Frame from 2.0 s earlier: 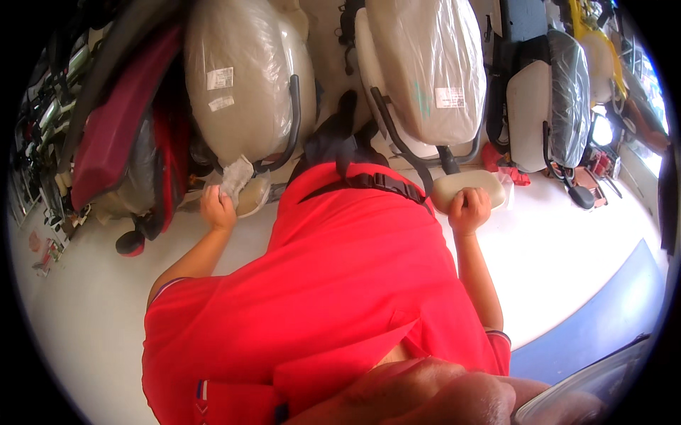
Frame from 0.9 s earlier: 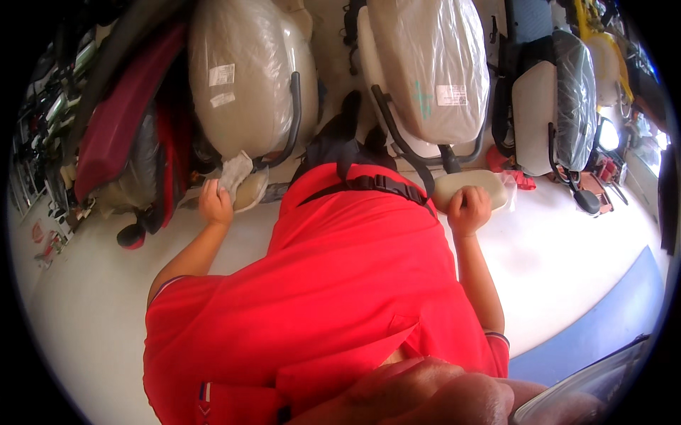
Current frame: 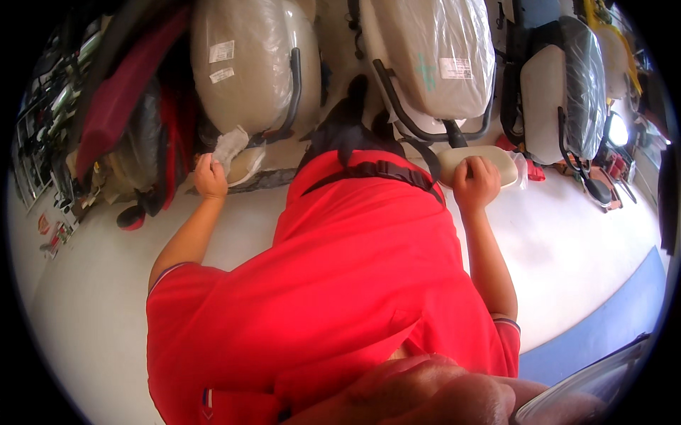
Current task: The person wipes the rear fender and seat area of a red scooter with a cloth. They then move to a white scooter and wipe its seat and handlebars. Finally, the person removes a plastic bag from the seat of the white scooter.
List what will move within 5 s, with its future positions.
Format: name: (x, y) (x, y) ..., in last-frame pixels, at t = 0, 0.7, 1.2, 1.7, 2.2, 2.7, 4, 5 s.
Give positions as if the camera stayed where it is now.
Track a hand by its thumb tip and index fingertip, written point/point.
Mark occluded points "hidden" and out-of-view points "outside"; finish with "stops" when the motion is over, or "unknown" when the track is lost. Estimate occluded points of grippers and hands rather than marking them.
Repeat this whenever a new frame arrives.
grey-white wiping cloth: (229, 147) (233, 143) (301, 58) (289, 120) (294, 101) (298, 66) outside outside
left hand: (216, 161)/(212, 153) (220, 148)/(216, 145) (289, 66)/(286, 64) (276, 137)/(275, 136) (290, 115)/(287, 111) (296, 61)/(290, 61) (433, 17)/(428, 5) (426, 13)/(425, 0)
right hand: (467, 163)/(467, 164) (450, 36)/(470, 30) (448, 40)/(469, 31) (445, 42)/(466, 32) (445, 41)/(465, 32) (445, 43)/(465, 33) (438, 43)/(458, 33) (435, 38)/(452, 30)

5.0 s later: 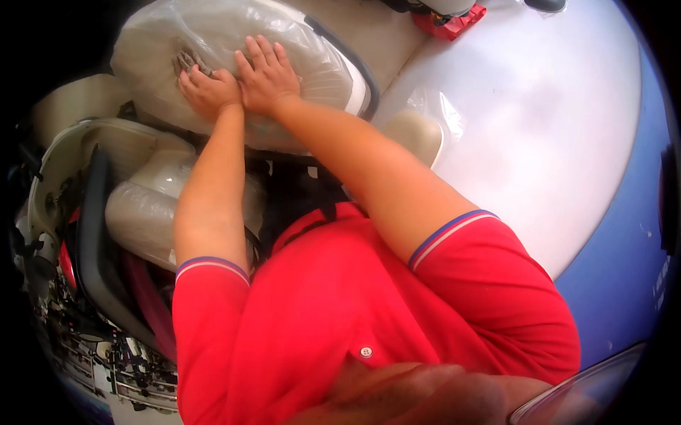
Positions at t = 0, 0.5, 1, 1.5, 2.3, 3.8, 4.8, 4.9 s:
left hand: (212, 71)/(196, 66) (209, 71)/(195, 64) (203, 72)/(187, 65) (201, 73)/(185, 66) (198, 72)/(181, 65) (213, 64)/(198, 58) (220, 60)/(196, 57) (220, 61)/(196, 57)
right hand: (241, 81)/(241, 53) (239, 79)/(239, 50) (231, 81)/(232, 53) (489, 81)/(483, 74) (407, 135)/(403, 121) (422, 117)/(411, 108) (431, 112)/(417, 100) (431, 113)/(416, 101)

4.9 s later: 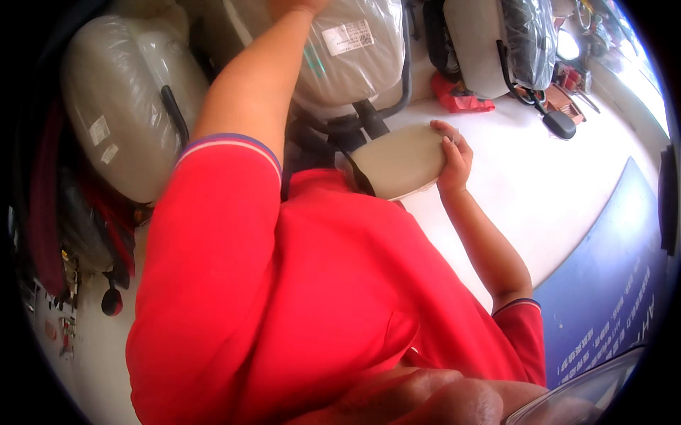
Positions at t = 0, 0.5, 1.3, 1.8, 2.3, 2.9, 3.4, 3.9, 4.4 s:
right hand: (446, 140)/(436, 125) (434, 145)/(428, 129) (427, 154)/(417, 137) (427, 157)/(414, 141) (404, 26)/(419, 11) outside/(381, 4) outside/(384, 1) outside/(388, 2) outside/(391, 1)

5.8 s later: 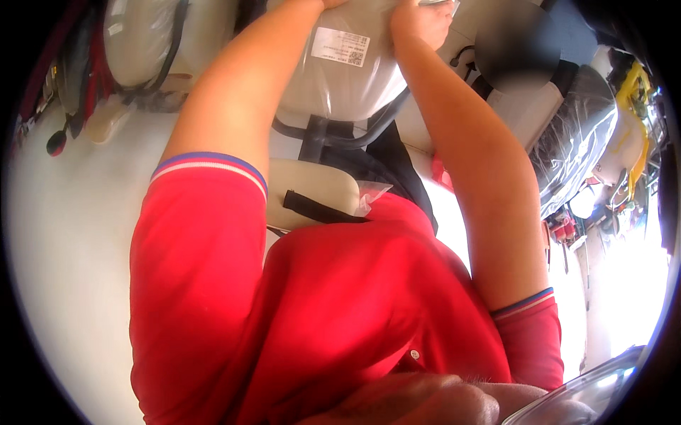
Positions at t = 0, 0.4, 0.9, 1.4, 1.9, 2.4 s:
right hand: outside/(453, 3) outside/(459, 1) outside/(462, 13) outside/(435, 0) (445, 32)/(469, 21) (574, 144)/(584, 149)

